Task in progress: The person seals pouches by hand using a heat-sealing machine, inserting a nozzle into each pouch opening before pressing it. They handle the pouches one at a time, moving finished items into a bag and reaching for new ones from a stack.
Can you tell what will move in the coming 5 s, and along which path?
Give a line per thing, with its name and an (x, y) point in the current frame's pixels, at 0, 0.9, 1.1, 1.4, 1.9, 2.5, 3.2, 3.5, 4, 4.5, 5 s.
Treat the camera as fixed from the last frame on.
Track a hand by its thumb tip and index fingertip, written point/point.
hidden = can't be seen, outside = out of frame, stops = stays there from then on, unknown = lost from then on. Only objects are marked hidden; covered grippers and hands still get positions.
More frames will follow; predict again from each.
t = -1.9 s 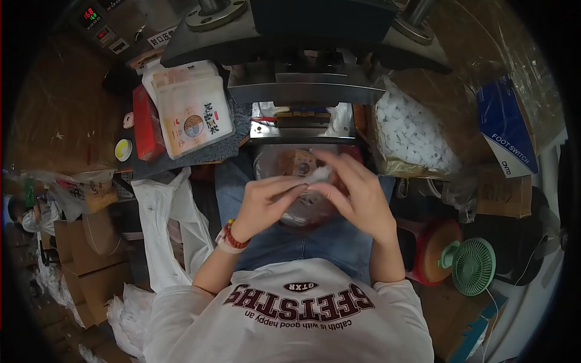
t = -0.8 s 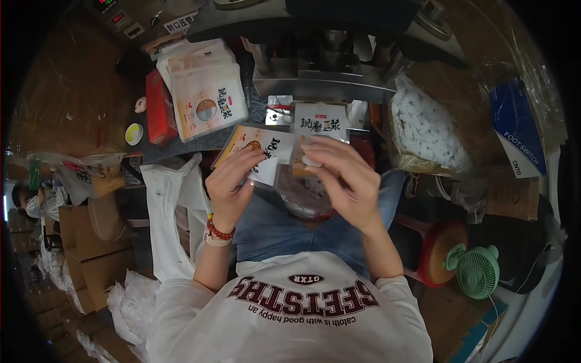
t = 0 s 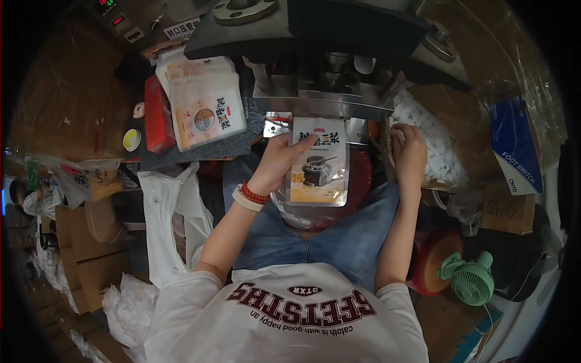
printed soy milk pouch: (319, 162) (309, 196) hidden hidden hidden hidden hidden hidden hidden hidden hidden
printed soy milk pouch: (208, 112) (268, 185) (309, 188) (317, 156) (317, 152) hidden hidden hidden hidden hidden hidden
printed soy milk pouch: hidden (208, 114) (208, 114) (208, 114) (218, 147) (308, 192) (315, 153) (315, 153) hidden hidden hidden
printed soy milk pouch: hidden hidden hidden hidden (206, 109) (206, 109) (206, 109) (232, 156) (311, 187) (318, 158) (319, 157)
printed soy milk pouch: hidden hidden hidden hidden hidden hidden hidden (207, 110) (207, 110) (207, 110) (239, 160)
white plastic nozzle: hidden (297, 176) (318, 143) hidden hidden hidden hidden hidden hidden hidden hidden
white plastic nozzle: hidden hidden hidden hidden (413, 136) (322, 154) hidden hidden hidden hidden hidden
white plastic nozzle: hidden hidden hidden hidden hidden hidden (412, 131) (339, 172) (317, 141) hidden hidden
left hand: (308, 137)/(312, 140) (268, 198)/(282, 180) (307, 172)/(307, 173) (311, 127)/(316, 135) (224, 170)/(231, 147) (305, 184)/(307, 179) (249, 140)/(219, 106) (233, 175)/(243, 157) (303, 168)/(306, 172) (304, 137)/(306, 141) (241, 177)/(251, 161)
right hand: (396, 137)/(399, 128) (309, 199)/(300, 180) (354, 163)/(365, 137) (397, 142)/(401, 135) (405, 139)/(413, 131) (322, 181)/(328, 152) (408, 138)/(410, 130) (331, 182)/(337, 164) (349, 161)/(358, 141) (398, 145)/(397, 136) (340, 178)/(339, 157)

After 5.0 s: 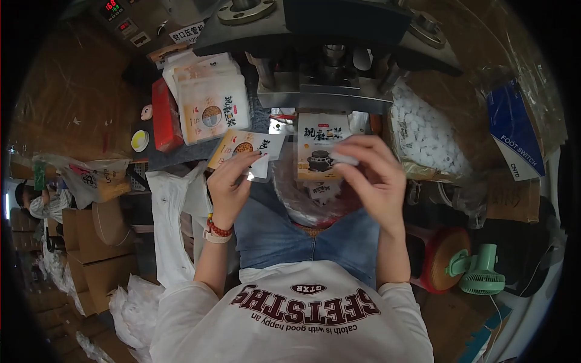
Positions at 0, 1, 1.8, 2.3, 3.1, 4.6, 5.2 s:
printed soy milk pouch: (246, 153) (321, 149) (316, 195) hidden hidden hidden hidden
printed soy milk pouch: (214, 109) (214, 109) (264, 169) (319, 155) (317, 146) hidden hidden
printed soy milk pouch: hidden hidden (214, 107) (214, 107) (236, 151) (320, 144) hidden
printed soy milk pouch: hidden hidden hidden hidden (211, 106) (234, 149) (321, 166)
white plastic nozzle: hidden hidden (308, 173) (320, 114) hidden hidden hidden
white plastic nozzle: hidden hidden hidden hidden hidden (336, 150) (323, 119)
left hand: (248, 172)/(257, 155) (299, 125)/(296, 124) (263, 189)/(284, 165) (318, 134)/(323, 136) (240, 171)/(247, 151) (237, 171)/(244, 151) (318, 146)/(322, 151)
right hand: (343, 167)/(341, 146) (399, 131)/(403, 120) (325, 185)/(320, 169) (411, 129)/(416, 114) (352, 162)/(345, 137) (336, 161)/(338, 144) (392, 137)/(400, 122)

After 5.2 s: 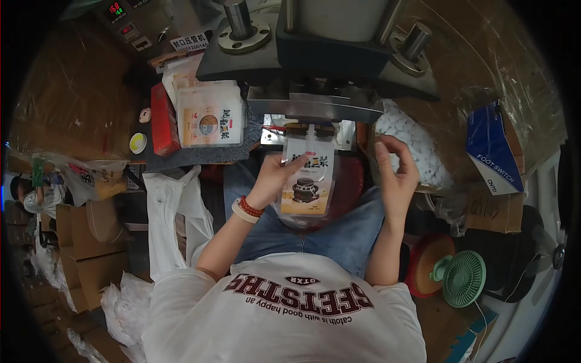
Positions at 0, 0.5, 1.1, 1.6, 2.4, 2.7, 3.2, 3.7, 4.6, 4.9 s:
printed soy milk pouch: (307, 177) (307, 164) (307, 164) hidden hidden hidden hidden hidden hidden hidden
printed soy milk pouch: (210, 116) (210, 116) (258, 167) (307, 180) (306, 161) (306, 161) hidden hidden hidden hidden
printed soy milk pouch: hidden hidden (210, 117) (210, 117) (224, 158) (270, 190) (309, 169) (310, 158) hidden hidden
printed soy milk pouch: hidden hidden hidden hidden (210, 116) (210, 116) (210, 116) (211, 118) (305, 178) (307, 165)
white plastic nozzle: (310, 133) (310, 140) (309, 149) hidden hidden hidden hidden hidden hidden hidden
white plastic nozzle: hidden hidden (334, 175) (311, 136) (309, 142) (309, 145) hidden hidden hidden hidden
white plastic nozzle: hidden hidden hidden hidden (356, 157) (294, 188) (311, 127) hidden hidden hidden
white plastic nozzle: hidden hidden hidden hidden hidden hidden hidden (396, 138) (308, 132) hidden
left hand: (305, 158)/(309, 162) (264, 131)/(244, 106) (255, 183)/(266, 166) (306, 163)/(309, 165) (223, 177)/(234, 158) (260, 198)/(277, 180) (309, 146)/(314, 148) (237, 154)/(223, 125) (305, 160)/(309, 163) (306, 144)/(311, 146)
right hand: (373, 152)/(381, 138) (387, 149)/(391, 144) (332, 184)/(337, 168) (369, 158)/(379, 139) (350, 166)/(357, 140) (297, 194)/(290, 180) (388, 146)/(396, 134) (395, 143)/(399, 131) (382, 155)/(389, 137) (382, 142)/(387, 130)

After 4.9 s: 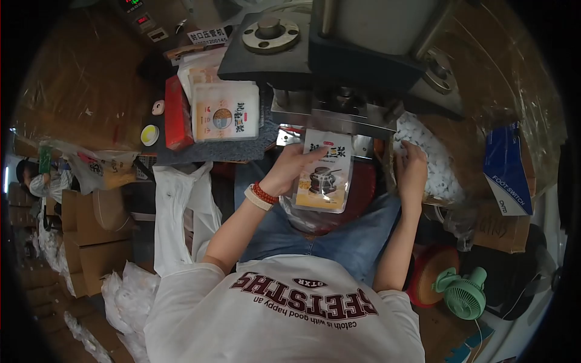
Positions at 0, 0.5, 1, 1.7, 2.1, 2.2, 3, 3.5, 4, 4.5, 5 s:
printed soy milk pouch: (225, 112) (240, 153) (313, 198) (323, 163) (323, 163) (323, 163) hidden hidden hidden hidden hidden
printed soy milk pouch: hidden (225, 112) (225, 112) (225, 112) (249, 157) (266, 166) (323, 171) (316, 182) stops
white plastic nozzle: hidden (387, 160) (325, 179) (328, 155) (329, 142) (329, 137) hidden hidden hidden hidden hidden
white plastic nozzle: hidden hidden hidden (419, 148) (336, 178) (294, 180) hidden hidden hidden hidden hidden
left hand: (323, 149)/(328, 151) (244, 177)/(252, 158) (305, 195)/(307, 189) (267, 131)/(246, 104) (247, 178)/(255, 161) (262, 188)/(273, 173) (320, 146)/(325, 148) outside/(352, 362) (402, 321)/(403, 311) (165, 117)/(166, 123) (164, 115)/(168, 104)
right hand: (399, 152)/(405, 140) (383, 166)/(391, 150) (331, 195)/(328, 173) (412, 153)/(417, 145) (336, 190)/(338, 170) (309, 194)/(305, 175) (406, 161)/(409, 155) (406, 156)/(408, 150) stops

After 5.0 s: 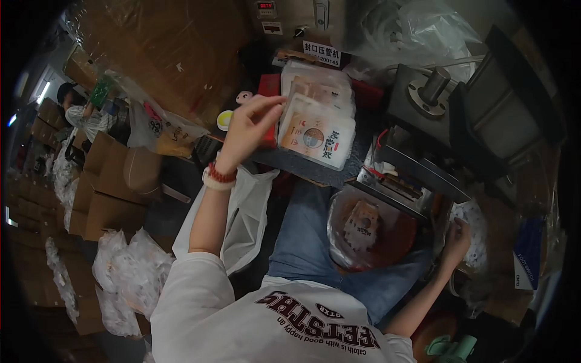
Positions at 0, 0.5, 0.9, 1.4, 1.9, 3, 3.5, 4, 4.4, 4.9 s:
stack of printed pouches: (317, 121) (317, 121) (317, 121) (308, 101) (309, 101) (315, 105) stops
thick bundle of printed pouches: hidden hidden hidden (226, 216) (228, 215) (308, 236) (313, 260) (306, 252) (310, 221) (304, 197)
left hand: (279, 112)/(284, 102) (344, 362)/(348, 357) (288, 236)/(293, 228) (220, 225)/(216, 221) (225, 200)/(219, 198) (263, 223)/(283, 213) (299, 256)/(308, 240) (276, 237)/(293, 216) (278, 209)/(298, 190) (267, 195)/(266, 173)
right hand: (454, 224)/(456, 220) (459, 227)/(463, 223) (321, 173)/(332, 155) (316, 129)/(318, 116) (316, 133)/(315, 123) (314, 250)/(303, 233) (319, 282)/(312, 271) (366, 315)/(376, 313) (534, 301)/(532, 300) (387, 321)/(397, 302)

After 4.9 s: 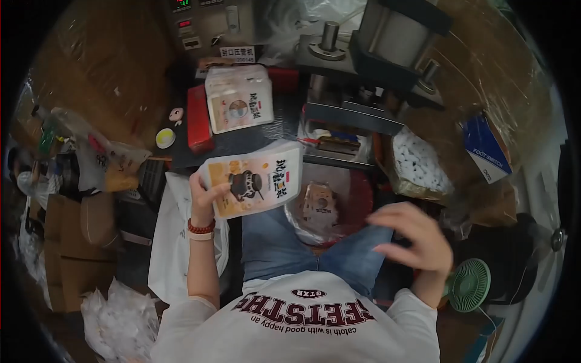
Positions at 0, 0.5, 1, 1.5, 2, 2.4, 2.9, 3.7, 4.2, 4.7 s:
printed soy milk pouch: hidden hidden hidden hidden (241, 118) (252, 159) (297, 175) (332, 188) (336, 202) (340, 193)
stack of printed pouches: (240, 100) (237, 89) (235, 89) (241, 77) stops
thick bundle of printed pouches: (251, 180) (230, 131) (245, 128) (239, 117) stops
white plastic nozzle: hidden hidden hidden hidden hidden hidden (350, 182) (374, 180) (365, 172) (359, 180)
left hand: (216, 183)/(211, 167) (216, 140)/(207, 111) (233, 132)/(226, 115) (227, 116)/(229, 97) (262, 121)/(254, 99) (261, 179)/(263, 161) (297, 194)/(310, 178) (318, 198)/(329, 185) (328, 202)/(338, 191) (329, 197)/(339, 188)
right hand: (378, 249)/(376, 224) (253, 132)/(244, 110) (261, 122)/(251, 108) (255, 116)/(249, 96) (417, 158)/(420, 151) (407, 160)/(411, 157) (356, 196)/(356, 178) (373, 188)/(379, 175) (364, 183)/(368, 170) (358, 188)/(362, 169)

